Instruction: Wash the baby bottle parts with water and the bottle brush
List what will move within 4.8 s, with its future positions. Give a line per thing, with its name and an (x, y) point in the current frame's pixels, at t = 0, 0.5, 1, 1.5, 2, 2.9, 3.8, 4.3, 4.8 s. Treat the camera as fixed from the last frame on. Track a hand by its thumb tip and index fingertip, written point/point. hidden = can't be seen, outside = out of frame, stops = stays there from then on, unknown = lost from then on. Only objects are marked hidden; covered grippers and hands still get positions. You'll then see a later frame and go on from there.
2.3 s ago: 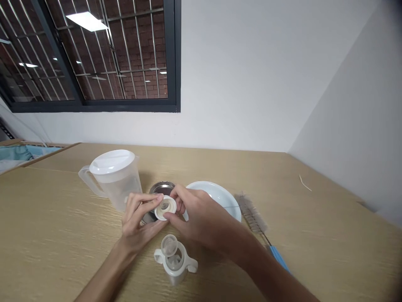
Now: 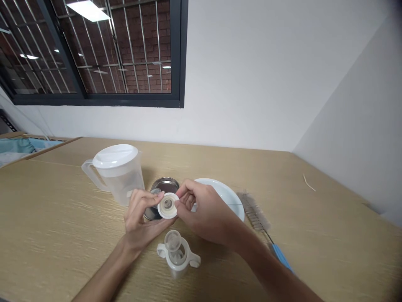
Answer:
baby bottle with white handles: (178, 260) (178, 260) (178, 260) (178, 260) (178, 260) (178, 261) (172, 268) (175, 264) (175, 267)
white collar with nipple: (168, 206) (167, 205) (167, 204) (161, 201) (180, 186) (194, 180) (178, 250) (173, 256) (173, 256)
left hand: (173, 209)/(165, 198) (174, 212)/(161, 199) (173, 211)/(161, 193) (171, 218)/(160, 187) (169, 254)/(174, 198) (174, 268)/(187, 244) (168, 269)/(180, 252) (163, 285)/(183, 245) (165, 277)/(179, 253)
right hand: (180, 204)/(179, 205) (182, 201)/(177, 205) (171, 211)/(173, 194) (172, 198)/(166, 190) (185, 182)/(182, 178) (199, 178)/(197, 172) (176, 269)/(168, 246) (175, 274)/(159, 248) (180, 271)/(160, 259)

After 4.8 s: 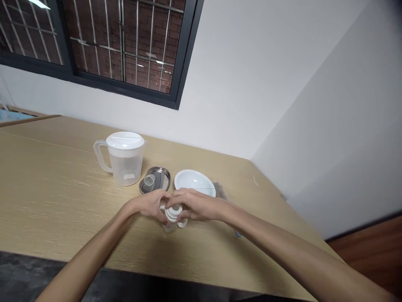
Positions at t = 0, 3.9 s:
baby bottle with white handles: (171, 222) (173, 233)
left hand: (166, 226)/(175, 212) (178, 230)/(168, 206)
right hand: (179, 218)/(166, 212) (192, 186)/(191, 189)

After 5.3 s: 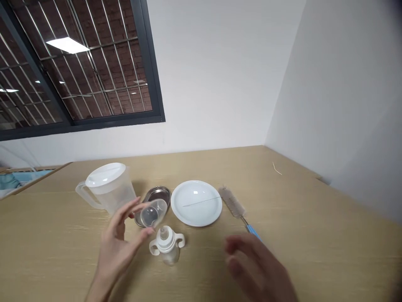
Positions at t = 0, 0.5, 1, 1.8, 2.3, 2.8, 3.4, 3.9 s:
baby bottle with white handles: (168, 250) (164, 249) (167, 248) (167, 245) (166, 262) (164, 240) (166, 243) (166, 243)
white collar with nipple: (165, 237) (164, 238) (167, 238) (165, 236) (160, 235) (160, 225) (162, 232) (163, 232)
clear bottle cap: (154, 213) (171, 226) (162, 235) (162, 236) (157, 226) (158, 219) (161, 226) (161, 227)
left hand: (150, 225)/(136, 199) (169, 251)/(152, 214) (167, 253)/(158, 220) (169, 250)/(158, 220) (168, 253)/(155, 225) (168, 240)/(155, 215) (167, 250)/(155, 217) (111, 234)/(116, 255)
right hand: (226, 259)/(228, 248) (168, 234)/(180, 201) (163, 249)/(163, 213) (162, 248)/(163, 219) (191, 238)/(191, 225) (206, 249)/(201, 250) (201, 247)/(214, 273) (214, 203)/(236, 219)

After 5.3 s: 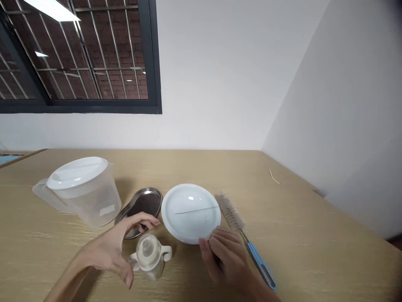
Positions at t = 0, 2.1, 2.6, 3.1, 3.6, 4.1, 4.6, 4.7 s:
baby bottle with white handles: (152, 263) hidden hidden (174, 274) (176, 272) (176, 272) (173, 269) (173, 270)
white collar with nipple: (149, 253) hidden hidden (172, 264) (173, 263) (173, 264) (168, 258) (169, 259)
clear bottle cap: (148, 248) (170, 257) (171, 258) (179, 255) (202, 216) (193, 229) (185, 219) (185, 219)
right hand: (204, 240)/(215, 267) (162, 275)/(164, 249) (163, 277)/(164, 250) (175, 272)/(174, 238) (198, 222)/(203, 206) (188, 228)/(193, 222) (190, 244)/(190, 226) (179, 260)/(183, 233)

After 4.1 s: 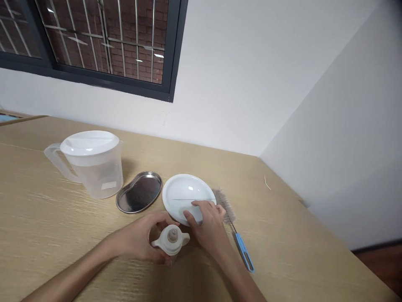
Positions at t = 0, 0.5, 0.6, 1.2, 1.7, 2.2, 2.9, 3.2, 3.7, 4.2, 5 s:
white collar with nipple: (171, 237) (168, 232) (169, 233) (172, 237) (173, 237) (174, 246) (173, 237) (173, 235) (174, 232) (191, 215) (186, 219)
clear bottle cap: (192, 213) (187, 202) stops
left hand: (167, 267)/(176, 229) (163, 260)/(178, 226) (162, 261)/(178, 227) (168, 261)/(177, 234) (164, 261)/(176, 238) (166, 273)/(182, 238) (165, 261)/(180, 237) (165, 256)/(181, 224) (166, 256)/(174, 225) (169, 260)/(174, 228) (175, 231)/(174, 235)
right hand: (187, 211)/(192, 207) (191, 223)/(193, 208) (180, 234)/(186, 213) (161, 254)/(174, 229) (167, 255)/(171, 228) (166, 280)/(163, 221) (167, 258)/(177, 211) (168, 255)/(175, 210) (167, 257)/(175, 213) (193, 226)/(193, 201) (184, 238)/(190, 207)

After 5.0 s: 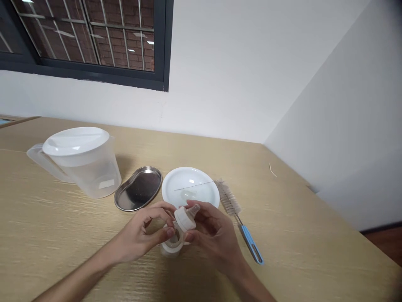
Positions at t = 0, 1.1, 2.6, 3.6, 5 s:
white collar with nipple: (186, 217) (216, 192) (228, 188) (204, 196) (190, 198)
clear straw with disc top: (175, 226) (165, 208) (171, 177) hidden hidden
left hand: (174, 230)/(174, 234) (161, 211)/(163, 214) (177, 180)/(176, 180) (197, 207)/(200, 188) (186, 204)/(186, 193)
right hand: (184, 238)/(189, 204) (225, 191)/(216, 183) (235, 185)/(225, 184) (205, 207)/(215, 184) (204, 202)/(203, 203)

